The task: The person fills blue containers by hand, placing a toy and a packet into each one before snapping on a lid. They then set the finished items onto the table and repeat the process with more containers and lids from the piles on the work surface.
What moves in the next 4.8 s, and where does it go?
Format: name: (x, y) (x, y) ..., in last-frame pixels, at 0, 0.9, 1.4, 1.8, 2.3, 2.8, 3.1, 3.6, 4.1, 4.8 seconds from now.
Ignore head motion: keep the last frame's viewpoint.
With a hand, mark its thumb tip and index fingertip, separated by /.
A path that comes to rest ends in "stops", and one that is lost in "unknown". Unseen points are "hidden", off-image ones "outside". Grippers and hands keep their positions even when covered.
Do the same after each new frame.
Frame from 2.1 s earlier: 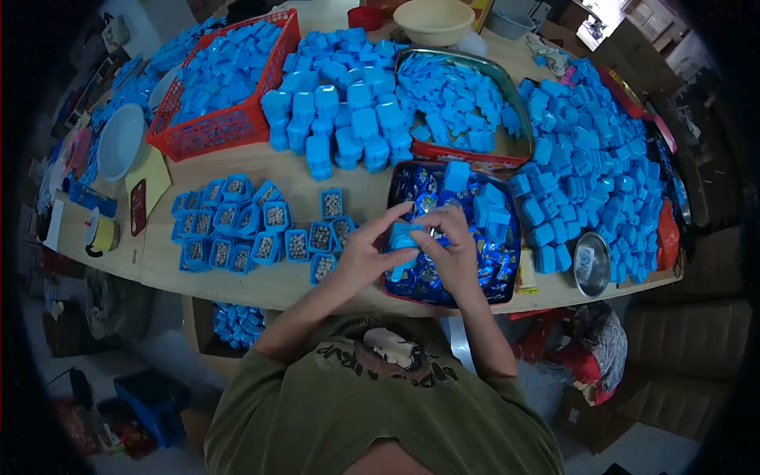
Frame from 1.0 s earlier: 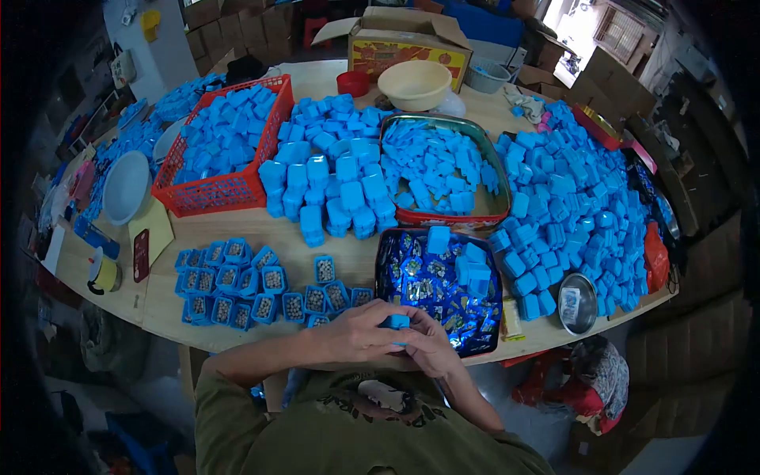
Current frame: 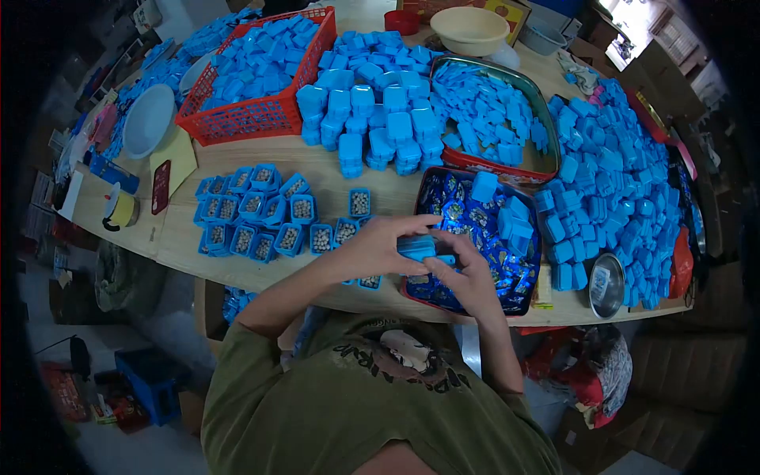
blue lidded container: (417, 248) (433, 258) (426, 276) (416, 253) (371, 123) stops
blue plastic insert cup: (484, 186) (484, 186) (484, 186) (484, 186) (484, 186) (484, 186) (484, 186) (484, 186) (483, 187) (494, 205)
left hand: (424, 271)/(443, 222) (435, 283)/(459, 273) (425, 302)/(442, 298) (420, 275)/(432, 257) (379, 116)/(368, 115) (352, 116)/(327, 110) (348, 128)/(356, 140) (339, 209)/(344, 177) (359, 211)/(360, 183) (357, 209)/(357, 175)
right hand: (427, 265)/(432, 239) (446, 272)/(453, 241) (434, 293)/(435, 258) (428, 264)/(430, 241) (445, 255)/(450, 231) (444, 256)/(448, 234) (440, 258)/(441, 238) (461, 253)/(462, 242) (485, 175)/(504, 172) (491, 219)/(509, 202)

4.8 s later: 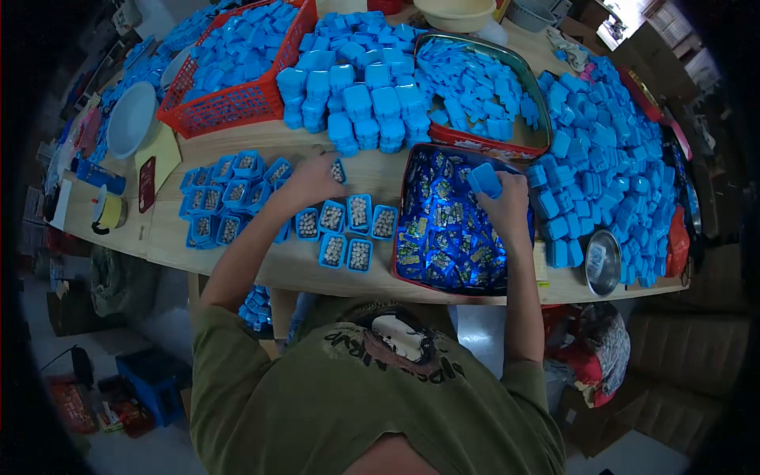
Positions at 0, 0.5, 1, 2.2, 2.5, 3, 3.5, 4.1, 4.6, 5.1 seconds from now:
blue container of beads: (337, 172) (399, 195) (414, 203) (398, 206) (404, 211) (416, 216) (417, 216) (420, 220) (428, 219) (421, 202)
blue plastic insert cup: (484, 180) (479, 175) (422, 199) (401, 203) (406, 209) (416, 214) (418, 215) (421, 218) (427, 218) (419, 205)
blue foil packet: hidden hidden hidden (471, 200) (473, 200) (423, 212) (424, 213) (422, 219) (425, 220) (417, 207)
left hand: (342, 191)/(341, 156) (407, 216)/(397, 167) (417, 221)/(415, 175) (405, 229)/(395, 183) (408, 234)/(399, 188) (419, 239)/(412, 194) (420, 240)/(415, 194) (422, 245)/(419, 196) (423, 243)/(423, 195) (420, 230)/(414, 187)
right hand: (481, 195)/(499, 177) (466, 193)/(486, 180) (410, 223)/(433, 204) (467, 210)/(475, 192) (482, 204)/(492, 192) (438, 206)/(444, 200) (438, 207)/(441, 198) (433, 207)/(433, 199) (427, 209)/(449, 198) (458, 111)/(470, 112)

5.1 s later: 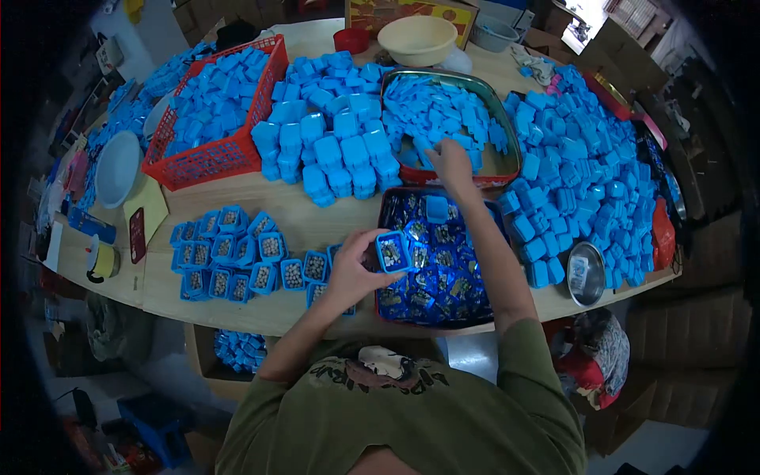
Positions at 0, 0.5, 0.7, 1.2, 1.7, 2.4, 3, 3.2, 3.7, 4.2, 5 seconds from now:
blue container of beads: (392, 252) (387, 247) (386, 244) (383, 254) (383, 255) (383, 258) (382, 258) (383, 258) (379, 254) (375, 252) (386, 260)
blue tabbed lid: hidden hidden (421, 177) (390, 252) (390, 253) (393, 257) (391, 256) (393, 256) (381, 252) (375, 250) (386, 256)
left hand: (397, 273)/(387, 233) (390, 267)/(381, 227) (391, 265)/(382, 224) (386, 277)/(380, 230) (387, 278)/(379, 231) (386, 281)/(384, 230) (387, 281)/(384, 231) (390, 283)/(385, 230) (380, 253)/(378, 229) (377, 246)/(380, 230) (397, 271)/(385, 221)
right hand: (426, 150)/(438, 148) (427, 129)/(434, 125) (435, 145)/(439, 151) (384, 226)/(393, 229) (385, 228)/(394, 223) (390, 228)/(395, 230) (390, 230)/(403, 222) (393, 228)/(402, 224) (394, 238)/(408, 225) (378, 269)/(399, 231) (392, 257)/(395, 243)

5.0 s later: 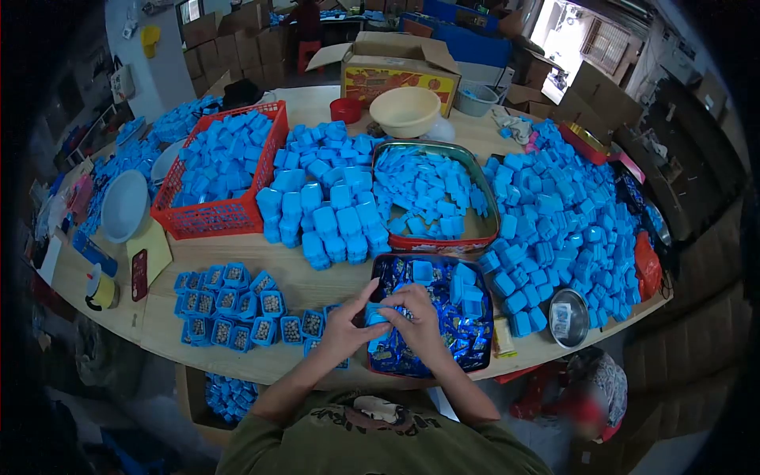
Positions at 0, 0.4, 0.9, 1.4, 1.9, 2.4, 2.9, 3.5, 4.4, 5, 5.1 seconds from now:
blue container of beads: (376, 317) (381, 323) (388, 335) (396, 331) (401, 333) (388, 298) (374, 317) (383, 329) (362, 325) (313, 226) (313, 224)
blue tabbed lid: (376, 313) (382, 320) (390, 333) (397, 329) (402, 330) (389, 296) (376, 316) (383, 327) (363, 322) (313, 224) (313, 222)
left hand: (387, 326)/(376, 283) (388, 349)/(398, 332) (390, 358)/(409, 349) (399, 355)/(414, 344) (403, 358)/(418, 344) (385, 302)/(377, 273) (382, 338)/(383, 290) (387, 352)/(407, 339) (365, 337)/(370, 307) (311, 219)/(307, 222) (314, 215)/(308, 220)
right hand: (382, 314)/(385, 302) (392, 333)/(394, 322) (394, 344)/(388, 322) (402, 338)/(397, 321) (406, 339)/(395, 323) (397, 316)/(403, 292) (383, 327)/(387, 309) (396, 338)/(401, 323) (374, 328)/(372, 313) (388, 319)/(388, 299) (387, 317)/(386, 300)

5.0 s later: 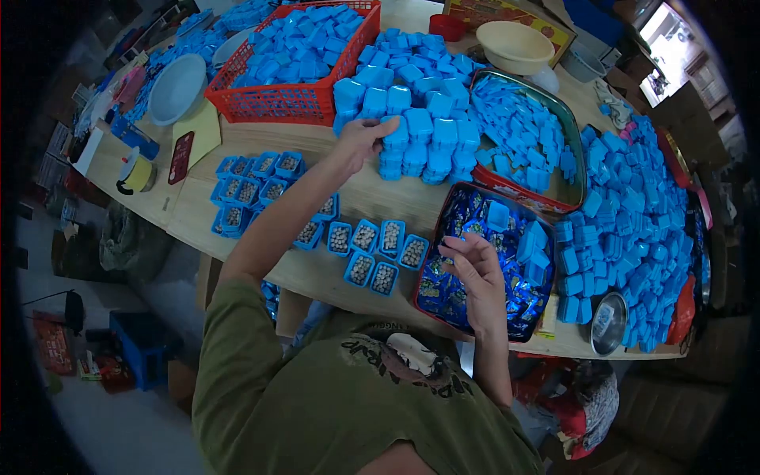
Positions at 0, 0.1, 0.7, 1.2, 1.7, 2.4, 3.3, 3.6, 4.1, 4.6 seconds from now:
blue container of beads: (365, 236) (365, 236) (365, 236) (364, 224) (435, 237) (439, 245) (424, 243) (431, 247) (447, 268) (441, 259)
blue plastic insert cup: (499, 216) (499, 216) (499, 216) (500, 216) (449, 236) (445, 244) (429, 242) (433, 246) (446, 266) (440, 258)
blue foil packet: hidden hidden hidden hidden hidden hidden (468, 257) (500, 252) (456, 271) (444, 259)
left hand: (396, 122)/(387, 125) (401, 118)/(390, 123) (361, 253)/(377, 213) (365, 253)/(381, 207) (442, 267)/(439, 200) (442, 269)/(450, 218) (430, 269)/(426, 224) (437, 273)/(434, 228) (446, 289)/(453, 246) (439, 286)/(447, 238)
right hand: (460, 258)/(464, 235) (459, 256)/(461, 236) (487, 260)/(488, 253) (503, 232)/(509, 220) (457, 265)/(460, 257) (451, 273)/(450, 266) (470, 265)/(476, 254) (505, 247)/(509, 245) (457, 256)/(463, 245) (480, 263)/(485, 252)

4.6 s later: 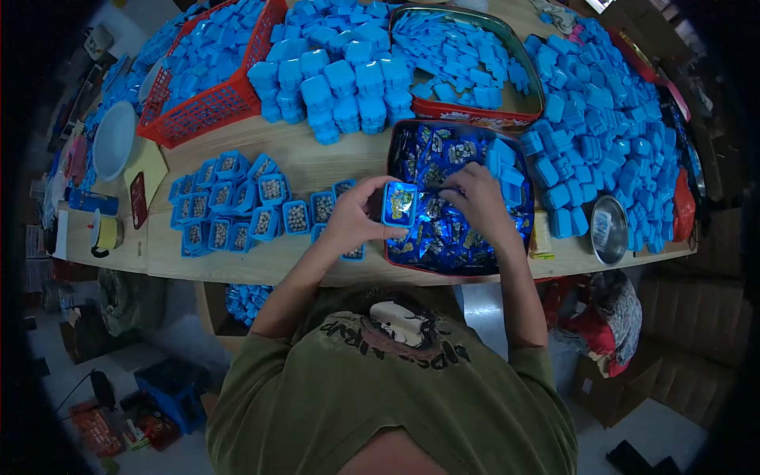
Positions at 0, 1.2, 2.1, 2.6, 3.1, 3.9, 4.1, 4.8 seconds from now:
blue container of beads: (399, 205) (406, 206) (401, 187) (396, 181) (402, 185) (400, 197) stops
blue plastic insert cup: (400, 204) (407, 205) (402, 186) (397, 178) (403, 183) hidden hidden hidden
blue foil packet: (401, 204) (410, 205) (402, 188) (397, 180) (404, 184) hidden hidden hidden
blue tabbed lid: hidden hidden hidden hidden (424, 168) (409, 194) stops
left hand: (404, 234)/(398, 182) (410, 235)/(405, 184) (412, 213)/(399, 166) (405, 206)/(393, 160) (410, 209)/(396, 164) (404, 225)/(399, 172) stops
right hand: (445, 198)/(447, 184) (419, 214)/(420, 194) (442, 93)/(455, 89) (451, 74)/(457, 67) (427, 147)/(419, 136) (408, 158)/(410, 168) (404, 162)/(407, 171) (406, 167)/(425, 163)

